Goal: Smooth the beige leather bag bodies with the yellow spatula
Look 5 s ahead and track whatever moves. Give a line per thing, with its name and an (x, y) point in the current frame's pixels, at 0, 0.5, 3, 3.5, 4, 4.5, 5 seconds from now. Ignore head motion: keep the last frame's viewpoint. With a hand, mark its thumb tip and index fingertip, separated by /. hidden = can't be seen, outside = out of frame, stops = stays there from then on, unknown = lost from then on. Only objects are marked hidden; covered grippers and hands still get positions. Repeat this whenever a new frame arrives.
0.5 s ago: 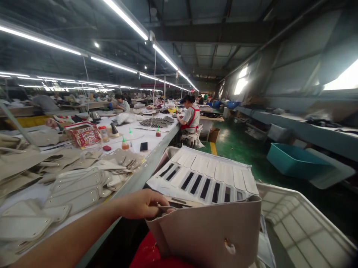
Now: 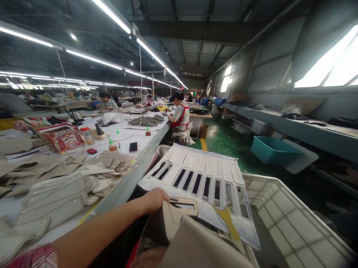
beige leather bag body: (193, 240) (189, 212) (172, 216) stops
left hand: (164, 204)/(165, 207) (168, 176)/(160, 182) (154, 196)/(156, 200) unknown

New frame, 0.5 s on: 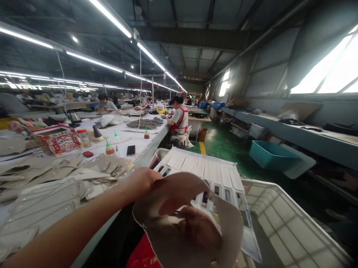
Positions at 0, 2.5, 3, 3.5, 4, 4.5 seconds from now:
beige leather bag body: (187, 222) (170, 225) stops
left hand: (165, 186)/(157, 192) (151, 204)/(153, 208) unknown

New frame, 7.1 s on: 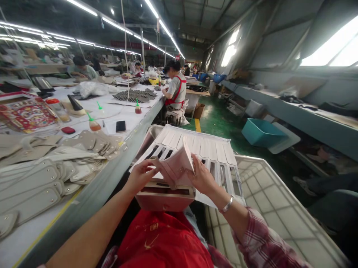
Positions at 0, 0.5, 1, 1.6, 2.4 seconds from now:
beige leather bag body: (165, 199) (164, 203) (165, 202) (165, 207) (161, 210)
oblong cream leather base panel: (175, 165) (170, 172) (165, 176) (160, 187) (163, 186)
left hand: (159, 170)/(159, 164) (151, 183)/(151, 178) (132, 178)/(133, 176) (142, 183)/(140, 178) (154, 211)/(159, 196)
right hand: (188, 171)/(191, 155) (183, 183)/(182, 163) (168, 187)/(162, 165) (167, 201)/(159, 181) (186, 177)/(185, 173)

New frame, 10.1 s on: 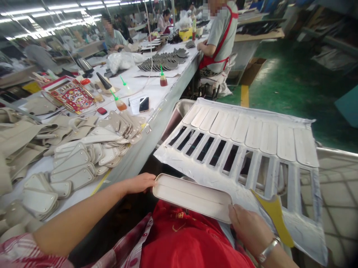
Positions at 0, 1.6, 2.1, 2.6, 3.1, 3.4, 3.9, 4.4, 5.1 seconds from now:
beige leather bag body: (192, 206) (184, 202) (182, 202) (180, 201) (186, 205) (186, 210) (187, 198) (189, 213) (187, 206)
oblong cream leather base panel: (192, 197) (185, 195) (182, 195) (182, 195) (188, 196) (187, 198) (187, 191) (190, 200) (189, 198)
left hand: (158, 183)/(153, 187) (168, 186)/(158, 186) (208, 220)/(220, 211) (212, 230)/(220, 210) (191, 209)/(196, 191) (155, 183)/(148, 185) (160, 180)/(156, 183) (203, 192)/(209, 193) (206, 197)/(209, 197)
right hand: (239, 218)/(229, 212) (229, 205)/(236, 226) (232, 198)/(236, 222) (232, 206)/(233, 217) (221, 204)/(232, 218) (221, 205)/(232, 219) (221, 198)/(231, 212) (224, 194)/(221, 195) (222, 204)/(223, 203)

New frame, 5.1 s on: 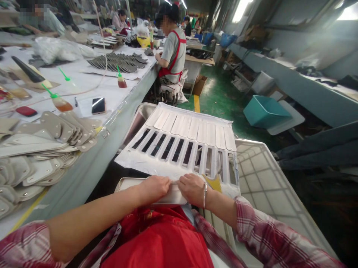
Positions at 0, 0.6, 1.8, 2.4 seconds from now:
beige leather bag body: (151, 199) (150, 196) (145, 194) (143, 192)
oblong cream leather base panel: (152, 191) (150, 190) (146, 189) (144, 187)
left hand: (167, 186)/(170, 186) (147, 182)/(159, 182) (130, 180)/(140, 181) (119, 181)/(129, 181)
right hand: (179, 187)/(180, 187) (172, 182)/(176, 179) (150, 180)/(156, 177) (133, 180)/(140, 176)

